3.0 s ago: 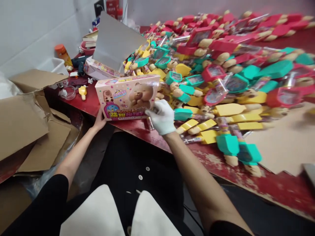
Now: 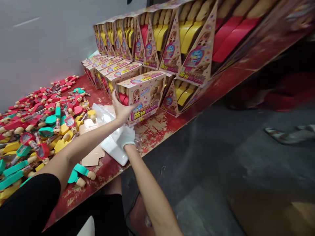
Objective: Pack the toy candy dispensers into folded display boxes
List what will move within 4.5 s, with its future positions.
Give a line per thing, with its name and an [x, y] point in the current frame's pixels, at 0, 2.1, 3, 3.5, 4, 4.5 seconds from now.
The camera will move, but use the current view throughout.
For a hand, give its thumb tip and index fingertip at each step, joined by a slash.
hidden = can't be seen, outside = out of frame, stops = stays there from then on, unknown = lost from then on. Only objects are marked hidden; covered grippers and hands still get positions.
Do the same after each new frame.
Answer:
filled pink display box: [142, 97] [128, 95] hidden hidden hidden hidden
clear plastic bags: [109, 123] [102, 103] outside outside outside outside
left hand: [142, 100]/[114, 86] outside outside unknown
right hand: [117, 134]/[124, 125] [106, 104]/[108, 102] unknown

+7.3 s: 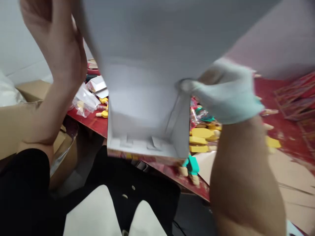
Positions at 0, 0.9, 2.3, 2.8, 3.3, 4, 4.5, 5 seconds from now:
clear plastic bags: [85, 100] [77, 103] [99, 90] [99, 90] [99, 90] [99, 90] hidden hidden
open display box with white interior: [148, 108] [130, 112] [115, 96] [118, 104] [124, 111] [124, 111] [96, 115] [113, 110]
peach cardboard insert: hidden hidden hidden hidden outside [166, 189] [174, 199] [180, 185]
left hand: [70, 6]/outside [81, 102]/[83, 102] [104, 97]/[96, 82] [133, 129]/[136, 116] [198, 168]/[199, 160] [148, 158]/[144, 151] [107, 150]/[105, 148] [135, 141]/[131, 125]
right hand: [175, 83]/[173, 86] [147, 105]/[149, 98] unknown

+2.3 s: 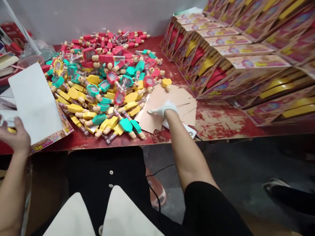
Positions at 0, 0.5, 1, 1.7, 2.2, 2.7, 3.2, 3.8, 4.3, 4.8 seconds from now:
open display box with white interior: [42, 111] [37, 123] [43, 129] [43, 129] [28, 144] [52, 124] [59, 125] stops
peach cardboard insert: hidden hidden [188, 92] [123, 168] [136, 166] [135, 152] [119, 160] [123, 171] [122, 174] [127, 177]
left hand: [20, 121]/outside [75, 136]/[69, 122] [129, 139]/[129, 131] [97, 155]/[95, 148] [68, 168]/[66, 167] [90, 141]/[80, 128] [96, 153]/[95, 139] [104, 156]/[104, 148] [106, 158]/[108, 149] [111, 175]/[111, 159]

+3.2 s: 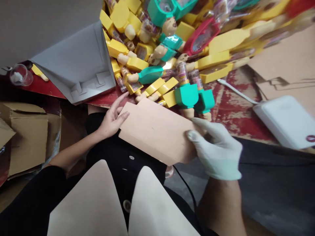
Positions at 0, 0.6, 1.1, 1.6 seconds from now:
peach cardboard insert: [157, 131] [155, 142] [152, 145] [157, 149]
left hand: [133, 114]/[132, 96] [136, 120]/[137, 110] [141, 123]/[143, 113] [142, 143]/[142, 126]
right hand: [186, 130]/[190, 119] [172, 153]/[184, 142] [164, 159]/[169, 151] [183, 151]/[177, 149]

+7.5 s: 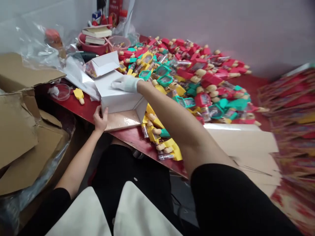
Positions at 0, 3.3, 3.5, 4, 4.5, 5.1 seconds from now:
open display box with white interior: [122, 104] [137, 102] stops
yellow bear candy dispenser: hidden [140, 113] [145, 113] [122, 129] [141, 138] [169, 164]
clear candy tube: hidden [125, 119] [127, 118] [139, 131] [154, 147] [177, 168]
left hand: [108, 108]/[106, 111] [115, 119]/[107, 109] [130, 127]/[114, 111] [118, 120]/[115, 120] [131, 127]/[133, 128] [164, 149]/[150, 147]

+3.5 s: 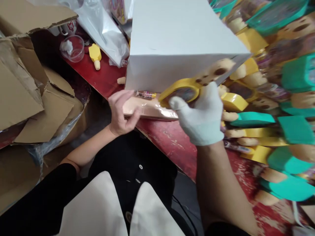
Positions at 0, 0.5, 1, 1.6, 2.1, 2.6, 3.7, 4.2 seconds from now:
open display box with white interior: [177, 66] [177, 66] [177, 66] [177, 66] [177, 66] [177, 66] [177, 68] [175, 73]
yellow bear candy dispenser: [182, 92] [130, 113] [156, 135] [187, 206] [176, 170] [173, 162] hidden [153, 85]
clear candy tube: [145, 95] [158, 120] [174, 150] [200, 199] [184, 180] hidden hidden [150, 99]
left hand: [147, 110]/[128, 81] [130, 96]/[126, 96] [147, 111]/[149, 114] [191, 180]/[163, 156] [171, 140]/[165, 139] [169, 162]/[161, 119] [141, 123]/[152, 115] [164, 130]/[174, 122]
right hand: [169, 99]/[180, 88] [144, 94]/[145, 93] [161, 149]/[168, 135] [180, 189]/[166, 179] [169, 174]/[166, 166] [162, 162]/[162, 139] unknown

